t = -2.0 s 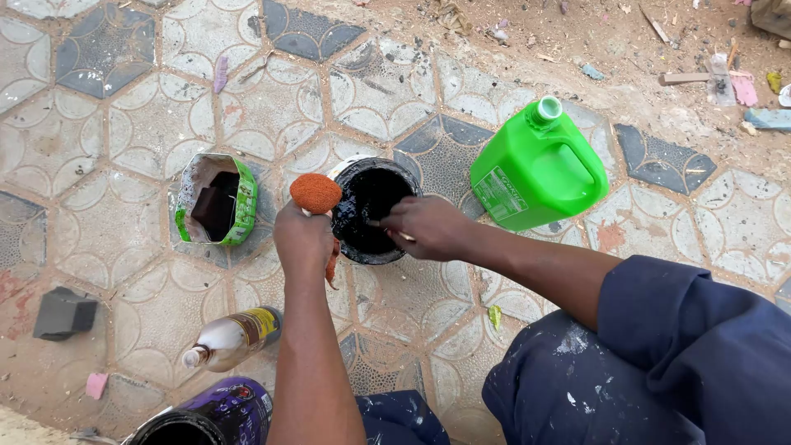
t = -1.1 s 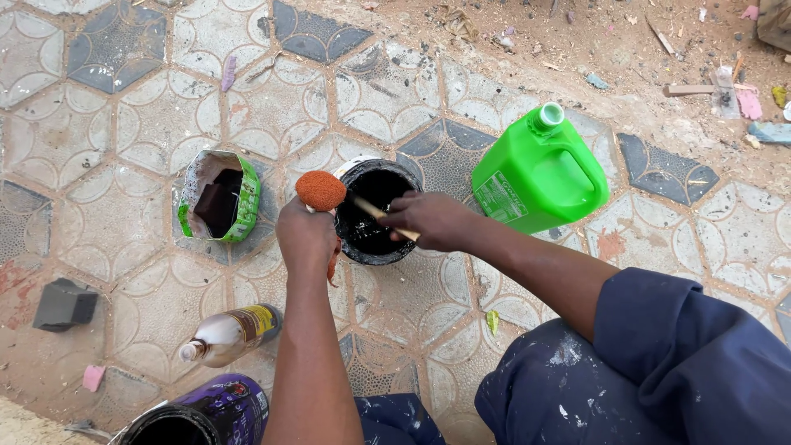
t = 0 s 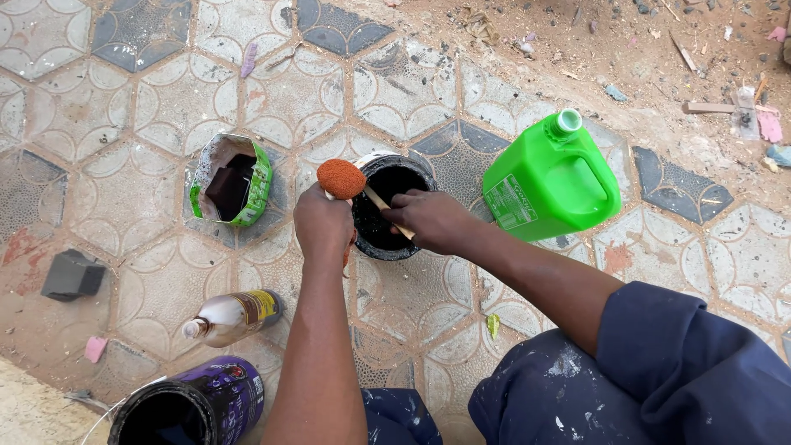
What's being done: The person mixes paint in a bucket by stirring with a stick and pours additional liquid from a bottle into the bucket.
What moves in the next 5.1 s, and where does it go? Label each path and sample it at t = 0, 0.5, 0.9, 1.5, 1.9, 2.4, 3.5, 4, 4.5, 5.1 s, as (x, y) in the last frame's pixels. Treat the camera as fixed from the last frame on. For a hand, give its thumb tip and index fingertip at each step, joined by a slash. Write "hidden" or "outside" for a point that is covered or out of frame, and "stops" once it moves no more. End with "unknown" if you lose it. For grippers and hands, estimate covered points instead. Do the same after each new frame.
wooden stirring stick: (383, 206) (394, 218) (425, 207) (416, 218) (423, 208) (422, 222) (427, 208) (419, 222) (418, 221) (423, 212)
left hand: (341, 206)/(338, 193) (342, 205)/(333, 194) (357, 207)/(347, 191) (358, 207)/(347, 190) (357, 205)/(347, 192) (356, 206)/(346, 192) stops
right hand: (392, 230)/(393, 222) (399, 226)/(397, 219) (432, 215)/(422, 208) (438, 213)/(421, 207) (441, 210)/(424, 205) (440, 219)/(425, 218) (448, 211)/(429, 207) (441, 218)/(425, 216) (439, 221)/(422, 217) (440, 213)/(424, 210)

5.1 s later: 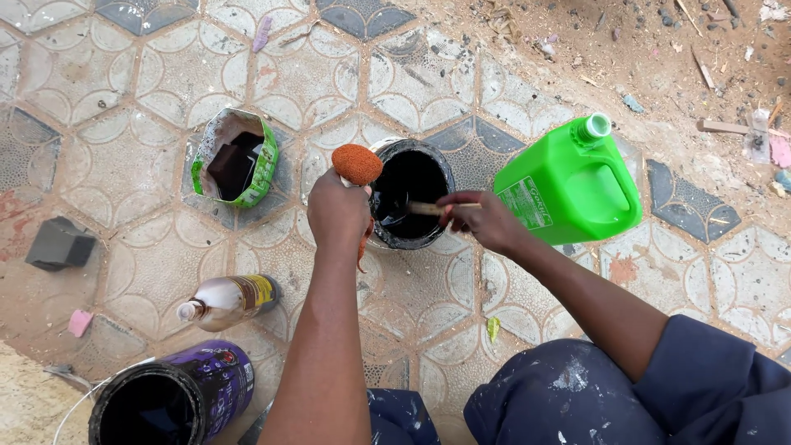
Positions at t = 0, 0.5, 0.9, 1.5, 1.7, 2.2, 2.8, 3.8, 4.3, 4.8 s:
orange cloth dauber: (357, 166) (357, 167) (357, 166) (359, 168) (359, 168) (353, 168) (351, 174) stops
right hand: (452, 212)/(436, 207) (445, 218)/(432, 214) (437, 204)/(424, 203) (456, 211)/(440, 204) (456, 207)/(441, 198) (447, 220)/(431, 217) (455, 214)/(443, 199) (451, 219)/(432, 208) (449, 212)/(437, 196) (448, 220)/(438, 208)

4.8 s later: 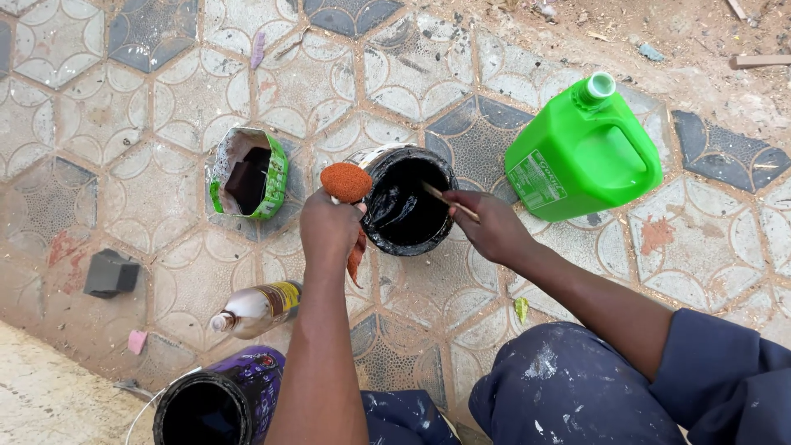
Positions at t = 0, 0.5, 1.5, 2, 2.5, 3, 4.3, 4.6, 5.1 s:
wooden stirring stick: (446, 200) (421, 226) (444, 224) (442, 219) (455, 206) (437, 227) (439, 226) (455, 201) (441, 229)
orange cloth dauber: (345, 183) (339, 186) (356, 183) stops
right hand: (453, 210)/(443, 198) (428, 231)/(423, 227) (459, 226)/(444, 218) (464, 218)/(450, 210) (466, 215)/(455, 202) (457, 230)/(443, 223) (455, 227)/(440, 219) (470, 210)/(456, 199) (455, 232)/(440, 223)

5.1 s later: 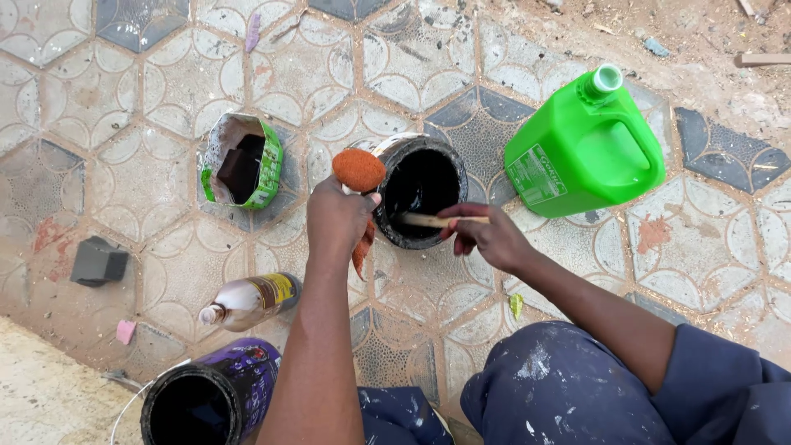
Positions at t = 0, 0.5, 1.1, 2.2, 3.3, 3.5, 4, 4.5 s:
wooden stirring stick: (439, 221) (442, 212) (436, 222) (437, 215) (439, 210) (437, 217) (449, 194) (423, 223)
right hand: (453, 225)/(439, 215) (465, 213)/(449, 203) (457, 227)/(439, 215) (453, 220)/(438, 209) (455, 215)/(444, 205) (453, 221)/(439, 211) (463, 202)/(451, 189) (429, 234)/(421, 225)

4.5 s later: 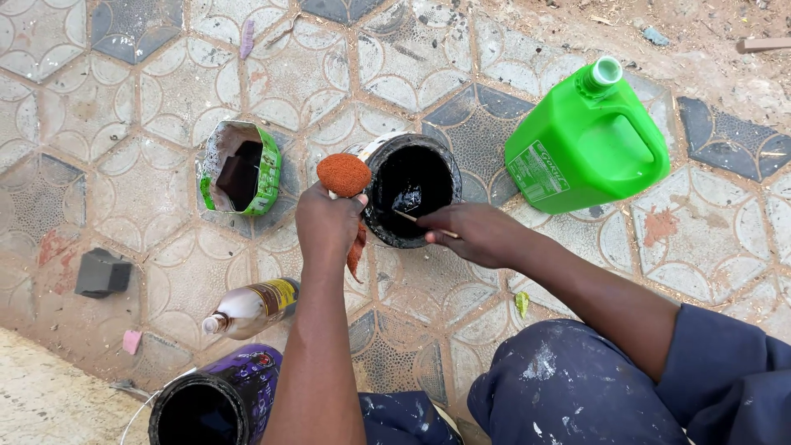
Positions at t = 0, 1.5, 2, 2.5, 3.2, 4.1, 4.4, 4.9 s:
wooden stirring stick: (421, 222) (412, 198) (410, 217) (402, 191) (415, 206) (427, 185) (452, 178) (456, 198)
orange cloth dauber: (342, 176) (335, 174) (336, 174) (334, 175) (333, 175) (343, 176) (351, 173) (362, 171)
left hand: (362, 203)/(346, 187) (344, 200)/(332, 184) (344, 200)/(332, 185) (344, 201)/(331, 188) (344, 202)/(330, 187) (353, 204)/(337, 189) (362, 202)/(345, 185) (377, 201)/(360, 184)
right hand: (428, 233)/(420, 225) (416, 220)/(416, 212) (414, 225)/(409, 218) (410, 213)/(411, 203) (421, 227)/(420, 222) (428, 201)/(425, 189) (456, 188)/(446, 177) (470, 204)/(454, 195)

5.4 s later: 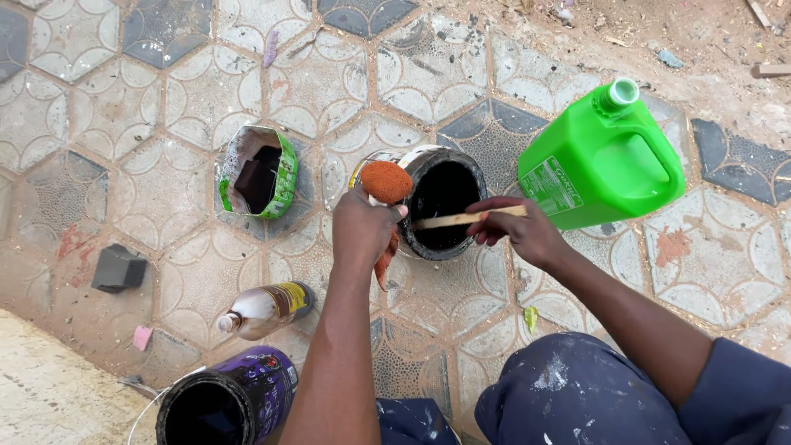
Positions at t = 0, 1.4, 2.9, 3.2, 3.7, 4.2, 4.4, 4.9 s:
wooden stirring stick: (466, 218) (468, 223) (453, 209) (439, 207) (438, 230) (422, 228) (420, 234) (425, 214)
small white bucket of black paint: (430, 200) (433, 202) (418, 196) (439, 184) (431, 181) (448, 185) (457, 178) (453, 184)
orange cloth dauber: (386, 183) (389, 182) (352, 223) (392, 235) (411, 252) (419, 251) (425, 244) (424, 251)
left hand: (400, 216)/(385, 201) (401, 212)/(386, 195) (380, 248)/(383, 235) (428, 253)/(422, 237) (443, 247)/(427, 236) (448, 251)/(427, 238) (453, 248)/(432, 237) (456, 252)/(435, 239)
right hand: (485, 217)/(468, 210) (480, 226)/(468, 218) (460, 217)/(452, 205) (444, 215)/(438, 202) (453, 242)/(443, 223) (433, 240)/(428, 227) (431, 255)/(428, 242) (436, 237)/(434, 218)

